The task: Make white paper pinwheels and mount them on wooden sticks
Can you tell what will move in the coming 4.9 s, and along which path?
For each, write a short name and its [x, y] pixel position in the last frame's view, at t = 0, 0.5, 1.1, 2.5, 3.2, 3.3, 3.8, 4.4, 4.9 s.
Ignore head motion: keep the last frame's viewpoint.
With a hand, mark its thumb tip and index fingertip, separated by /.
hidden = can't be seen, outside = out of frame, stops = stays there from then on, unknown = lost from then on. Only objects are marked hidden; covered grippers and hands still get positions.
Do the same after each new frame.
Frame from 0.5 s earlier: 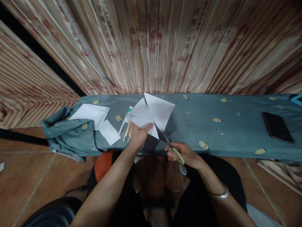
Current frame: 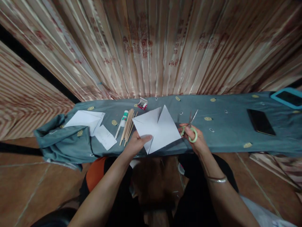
white paper square with diagonal slits: [157, 127] [164, 122] [146, 115] [144, 116] [146, 117] [146, 117] [149, 118] [152, 119] [152, 120]
green-handled scissors: [189, 127] [186, 127] [171, 138] [161, 147] [161, 145] stops
left hand: [153, 136]/[150, 131] [150, 126]/[157, 124] [140, 118]/[142, 115] [138, 119]/[142, 113] [140, 121]/[144, 114] [140, 121]/[144, 114] [143, 122]/[148, 116] [145, 123]/[149, 118] [146, 124]/[151, 119]
right hand: [182, 128]/[179, 127] [176, 129]/[176, 127] [164, 141]/[161, 140] [156, 154]/[156, 152] [155, 152]/[157, 151] stops

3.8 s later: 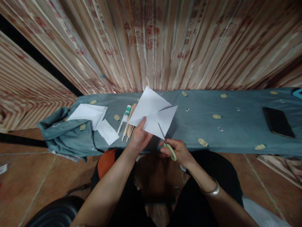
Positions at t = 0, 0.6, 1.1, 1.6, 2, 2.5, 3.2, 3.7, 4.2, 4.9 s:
white paper square with diagonal slits: [153, 113] [155, 114] [156, 117] [158, 117] [158, 117] [158, 117] [151, 114] [158, 119] [172, 122] [167, 124]
green-handled scissors: [166, 143] [167, 143] [167, 143] [168, 143] [169, 143] [169, 143] [169, 147] [199, 134] [212, 118] [213, 121]
left hand: [146, 118]/[151, 112] [148, 119]/[153, 114] [149, 120]/[155, 115] [151, 120]/[157, 116] [151, 120]/[157, 117] [151, 121]/[158, 117] [144, 118]/[148, 113] [152, 120]/[154, 116] [167, 121]/[171, 121] [159, 129]/[159, 134]
right hand: [158, 150]/[160, 147] [159, 149]/[161, 147] [159, 149]/[162, 148] [160, 148]/[162, 148] [160, 148]/[162, 148] [160, 147]/[163, 148] [162, 155]/[164, 151] [196, 135]/[201, 131] [208, 120]/[209, 119] [168, 126]/[166, 118]

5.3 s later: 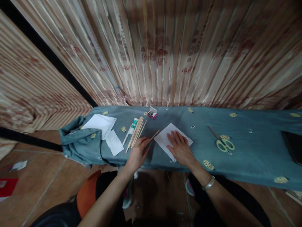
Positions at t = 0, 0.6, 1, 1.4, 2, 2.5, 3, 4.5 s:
green and white glue stick: [134, 124] [134, 124] [134, 124] [134, 124] [135, 122] [134, 124] [161, 132] [172, 133]
white glue stick cap: [131, 131] [131, 131] [131, 131] [131, 131] hidden hidden [153, 140] [158, 139]
left hand: [150, 147]/[153, 140] [163, 147]/[170, 142] [162, 150]/[167, 145] [151, 145]/[155, 138] [135, 130]/[137, 123] [132, 130]/[131, 121] [156, 139]/[155, 129] [163, 141]/[164, 134]
right hand: [169, 145]/[168, 135] [168, 146]/[166, 136] [169, 144]/[167, 136] [169, 144]/[167, 136] [168, 143]/[166, 135] [168, 144]/[166, 135] [167, 139]/[166, 133] [171, 134]/[172, 132]

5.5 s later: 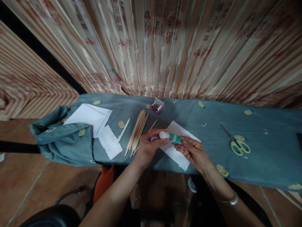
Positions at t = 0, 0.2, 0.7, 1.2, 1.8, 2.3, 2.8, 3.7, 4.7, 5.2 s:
green and white glue stick: [172, 137] [172, 137] [203, 132] [193, 135] [192, 135] [188, 134] [186, 135] [185, 137] [189, 139] [190, 138]
left hand: [170, 140]/[166, 132] [169, 139]/[166, 131] [171, 147]/[178, 142] [177, 164]/[188, 159] [178, 164]/[188, 160] [178, 164]/[188, 161] [178, 165]/[188, 161] [179, 165]/[189, 159] [180, 165]/[187, 161] [179, 166]/[187, 161]
right hand: [183, 141]/[178, 137] [184, 141]/[179, 137] [198, 133]/[197, 134] [186, 138]/[188, 138] [186, 138]/[187, 139] [182, 138]/[185, 139] [180, 139]/[182, 139] [180, 142]/[180, 139] [183, 144]/[183, 140] [184, 142]/[185, 140]

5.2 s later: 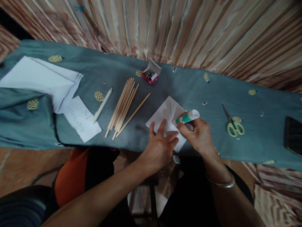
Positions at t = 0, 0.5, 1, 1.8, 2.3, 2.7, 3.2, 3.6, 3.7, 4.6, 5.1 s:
green and white glue stick: [187, 117] [185, 115] [184, 113] [199, 116] [205, 115] [200, 119] [193, 117] [190, 117] [191, 117] [187, 123] [184, 126]
white glue stick cap: hidden hidden hidden hidden [156, 126] [163, 126] hidden hidden hidden [163, 128] [165, 131]
left hand: [170, 148]/[179, 143] [171, 146]/[179, 143] [171, 147]/[179, 143] [170, 148]/[179, 143] [171, 125]/[169, 117] [166, 133]/[168, 114] [175, 148]/[184, 142] [172, 148]/[181, 141] [173, 148]/[182, 141] [170, 133]/[170, 125] [169, 134]/[172, 128]
right hand: [179, 122]/[180, 119] [177, 120]/[179, 117] [176, 119]/[177, 118] [191, 119]/[190, 118] [206, 115]/[202, 114] [200, 119]/[195, 117] [186, 121]/[187, 117] [183, 121]/[186, 120] [184, 121]/[186, 121] [186, 128]/[186, 122] [180, 131]/[181, 125]

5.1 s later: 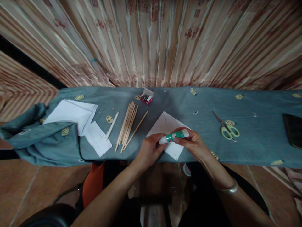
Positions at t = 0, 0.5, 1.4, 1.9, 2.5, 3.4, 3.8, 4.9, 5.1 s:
green and white glue stick: [176, 135] [170, 132] [130, 108] [124, 110] stops
white glue stick cap: [163, 141] [157, 139] [123, 117] stops
left hand: [166, 143]/[169, 137] [164, 141]/[163, 132] [128, 115]/[127, 114] [124, 117]/[120, 115] [167, 157]/[170, 149] [169, 151]/[171, 149] [170, 154]/[172, 152] [166, 152]/[171, 150] [166, 152]/[171, 150]
right hand: [173, 139]/[174, 134] [166, 135]/[168, 133] [173, 132]/[171, 126] [175, 133]/[172, 129] [180, 145]/[172, 142] [186, 153]/[175, 144] [176, 151]/[175, 152] [173, 144]/[172, 147] [173, 145]/[173, 147]

